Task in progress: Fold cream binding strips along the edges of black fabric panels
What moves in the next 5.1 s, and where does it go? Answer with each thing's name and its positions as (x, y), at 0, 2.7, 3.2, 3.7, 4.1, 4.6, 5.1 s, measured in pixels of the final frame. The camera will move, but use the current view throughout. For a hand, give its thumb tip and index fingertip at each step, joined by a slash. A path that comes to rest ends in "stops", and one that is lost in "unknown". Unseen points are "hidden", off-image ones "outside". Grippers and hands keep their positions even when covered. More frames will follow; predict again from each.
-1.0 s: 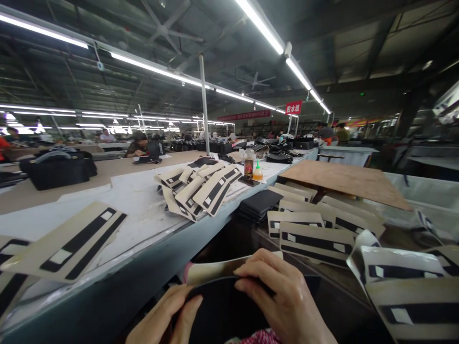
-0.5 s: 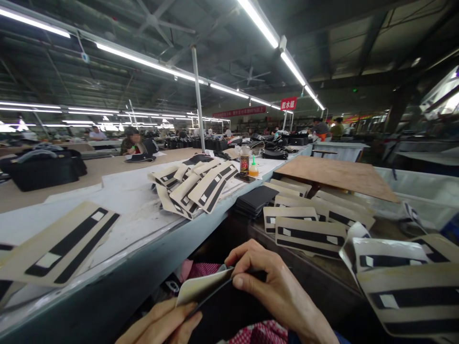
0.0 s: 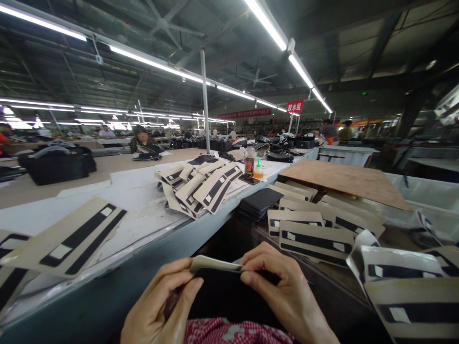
black fabric panel with cream backing: (219, 290) (208, 309) (206, 309) (209, 306) (218, 304) (223, 303) (221, 296)
left hand: (195, 276)/(199, 283) (188, 271)/(188, 296) (182, 272)/(186, 294) (186, 271)/(184, 266) (197, 270)/(203, 263) (202, 271)/(207, 264) (195, 271)/(193, 271)

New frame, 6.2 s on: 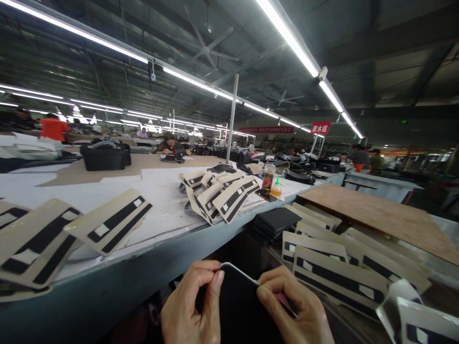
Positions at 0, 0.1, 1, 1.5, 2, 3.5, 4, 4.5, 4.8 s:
black fabric panel with cream backing: (238, 306) (237, 306) (250, 306) (250, 305) (244, 296) (244, 312) (255, 315) (251, 310) (259, 310)
left hand: (214, 270)/(219, 286) (215, 269)/(220, 287) (239, 274)/(246, 274) (248, 277)/(252, 276) (235, 270)/(242, 267) unknown
right hand: (260, 285)/(262, 307) (260, 285)/(262, 308) (270, 277)/(273, 297) (257, 271)/(261, 292) (245, 270)/(242, 273) (267, 266)/(279, 282) (264, 267)/(274, 281) (264, 261)/(273, 271) (265, 259)/(274, 269)

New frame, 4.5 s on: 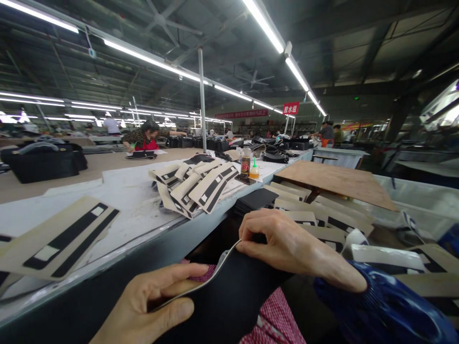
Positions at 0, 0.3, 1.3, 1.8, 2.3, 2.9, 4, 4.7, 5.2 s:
black fabric panel with cream backing: (226, 296) (233, 295) (230, 286) (221, 272) (236, 287) (242, 287) (241, 286) (252, 300) (245, 305)
right hand: (238, 245)/(246, 253) (239, 243)/(247, 250) (233, 259)/(230, 260) (245, 236)/(249, 245) (243, 230)/(250, 238) (239, 228)/(250, 238) (245, 225)/(247, 236) (244, 267)/(256, 271) (232, 288)/(252, 288)

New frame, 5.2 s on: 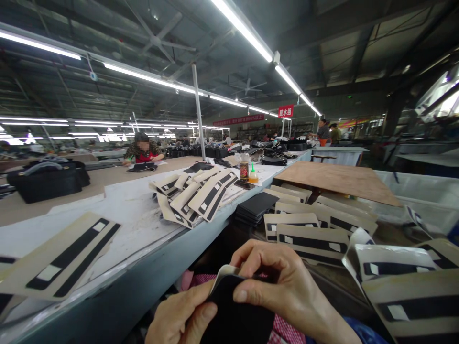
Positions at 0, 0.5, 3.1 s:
black fabric panel with cream backing: (237, 313) (227, 306) (232, 313)
right hand: (223, 297)/(246, 296) (233, 260)/(228, 263) (221, 266)/(236, 262)

